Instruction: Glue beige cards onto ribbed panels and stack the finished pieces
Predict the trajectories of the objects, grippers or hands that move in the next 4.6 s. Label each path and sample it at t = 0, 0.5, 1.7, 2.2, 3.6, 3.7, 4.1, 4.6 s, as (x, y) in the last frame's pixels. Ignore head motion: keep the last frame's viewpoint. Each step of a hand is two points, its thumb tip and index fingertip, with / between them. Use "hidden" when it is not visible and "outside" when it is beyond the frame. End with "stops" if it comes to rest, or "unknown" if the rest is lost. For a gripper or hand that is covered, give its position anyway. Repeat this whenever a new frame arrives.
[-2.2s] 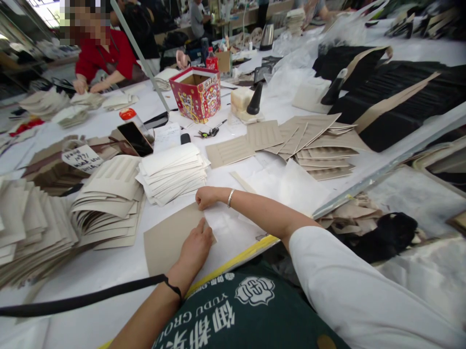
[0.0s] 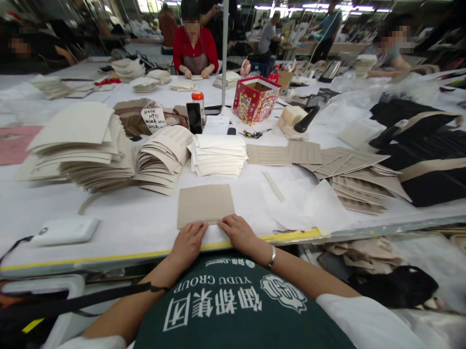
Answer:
left hand: (197, 236)/(208, 226) (204, 223)/(207, 217) (203, 210)/(208, 205) (194, 204)/(198, 201) (208, 199)/(210, 192) (205, 199)/(207, 192) (200, 199)/(200, 190) (199, 197)/(198, 190)
right hand: (225, 231)/(218, 226) (216, 221)/(209, 219) (208, 211)/(206, 206) (217, 205)/(213, 198) (213, 196)/(211, 193) (213, 196)/(211, 193) (219, 192)/(212, 191) (234, 193)/(225, 188)

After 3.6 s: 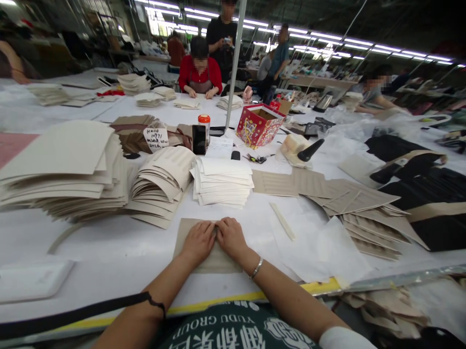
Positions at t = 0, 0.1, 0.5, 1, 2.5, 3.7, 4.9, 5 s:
cream scraper stick: (282, 221) (282, 221) (282, 221) (282, 221) (244, 237) (206, 218) (239, 228) (233, 224)
left hand: (212, 236)/(215, 226) (209, 236)/(211, 225) (203, 235)/(203, 223) (202, 233)/(201, 222) (193, 239)/(191, 223) (181, 249)/(186, 233) (217, 262)/(218, 243) (218, 262)/(219, 243)
right hand: (218, 231)/(215, 227) (219, 231)/(216, 227) (225, 226)/(217, 224) (242, 229)/(232, 221) (240, 247)/(236, 248) (197, 227)/(195, 232) (231, 233)/(227, 235) (228, 231)/(225, 234)

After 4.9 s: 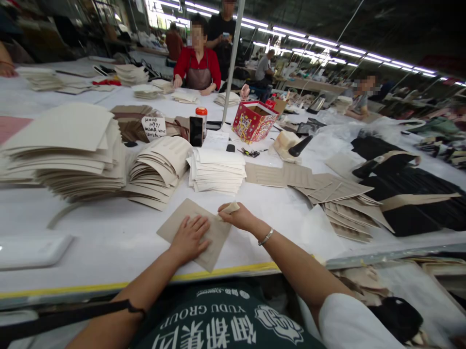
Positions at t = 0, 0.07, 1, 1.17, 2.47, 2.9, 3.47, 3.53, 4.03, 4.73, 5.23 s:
cream scraper stick: (229, 209) (224, 206) (201, 199) (197, 197) (223, 223) (213, 226) (218, 231) (220, 231) (213, 241) (209, 238) (209, 254)
left hand: (208, 240)/(210, 223) (209, 240)/(211, 224) (197, 236)/(191, 216) (196, 236)/(191, 216) unknown

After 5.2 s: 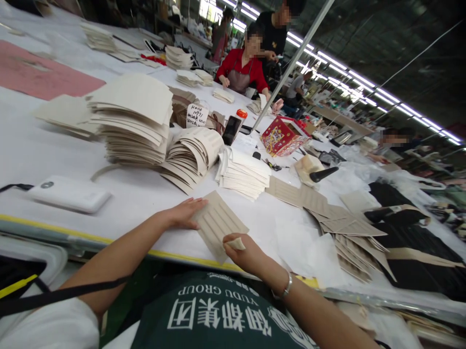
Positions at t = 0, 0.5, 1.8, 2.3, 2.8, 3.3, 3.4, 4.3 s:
beige card: (218, 223) (218, 224) (227, 218) (309, 194) (299, 192) (293, 190) stops
cream scraper stick: (236, 244) (232, 237) (259, 220) (326, 220) (300, 202) (284, 191) (278, 191) (277, 192)
ribbed cream panel: hidden hidden hidden hidden (220, 132) (220, 132) (220, 132) (234, 136)
beige card with white back: hidden hidden hidden hidden (263, 153) (255, 157) stops
left hand: (197, 228)/(208, 202) (197, 227)/(209, 202) (198, 225)/(201, 211) unknown
right hand: (225, 241)/(220, 244) (222, 240)/(219, 244) (253, 221)/(256, 225) (313, 207)/(314, 216) unknown

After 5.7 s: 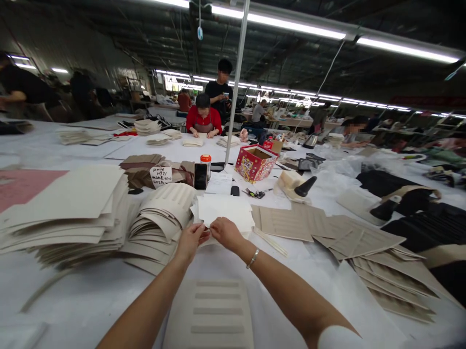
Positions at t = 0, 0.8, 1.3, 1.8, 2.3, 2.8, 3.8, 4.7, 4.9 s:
beige card with white back: (226, 212) (228, 247) (227, 248) (226, 250) (217, 271) (223, 266) (249, 277) (227, 323) (227, 294)
translucent backing sheet: (226, 212) (228, 247) (227, 248) (226, 250) (218, 258) (230, 244) (333, 296) stops
left hand: (206, 224)/(207, 226) (200, 271)/(206, 269) (199, 270)/(204, 269) (201, 273)/(205, 273) (198, 278)/(197, 270) (205, 253)/(201, 241) (217, 281)/(221, 258) (207, 323)/(201, 314) (212, 314)/(205, 291)
right hand: (212, 228)/(211, 231) (206, 267)/(203, 271) (205, 271)/(203, 272) (206, 271)/(204, 275) (226, 251)/(228, 252) (260, 249)/(260, 249) (288, 287)/(293, 285) (255, 318)/(251, 312) (263, 313)/(255, 299)

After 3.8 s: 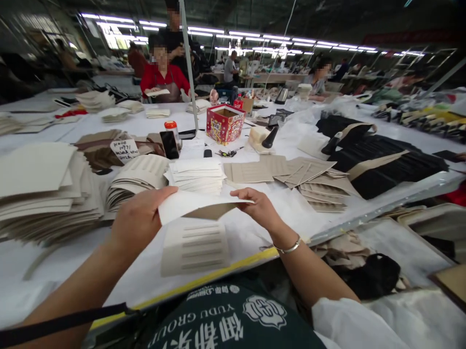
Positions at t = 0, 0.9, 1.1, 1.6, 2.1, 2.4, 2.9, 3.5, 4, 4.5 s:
beige card with white back: (204, 206) (199, 244) (196, 226) (195, 232) (195, 234) (197, 235) (195, 234) (196, 234) (196, 235) (196, 239)
left hand: (170, 207)/(173, 194) (182, 245)/(180, 244) (184, 240)/(181, 230) (185, 242)/(180, 233) (187, 242)/(182, 235) (187, 243)/(183, 235) (188, 243)/(183, 235) (188, 243)/(183, 236) (188, 243)/(183, 236) (185, 251)/(181, 241)
right hand: (235, 206)/(239, 205) (218, 235)/(219, 234) (220, 227)/(218, 224) (225, 238)/(226, 236) (229, 243)/(228, 241) (230, 244)/(228, 242) (231, 245)/(229, 243) stops

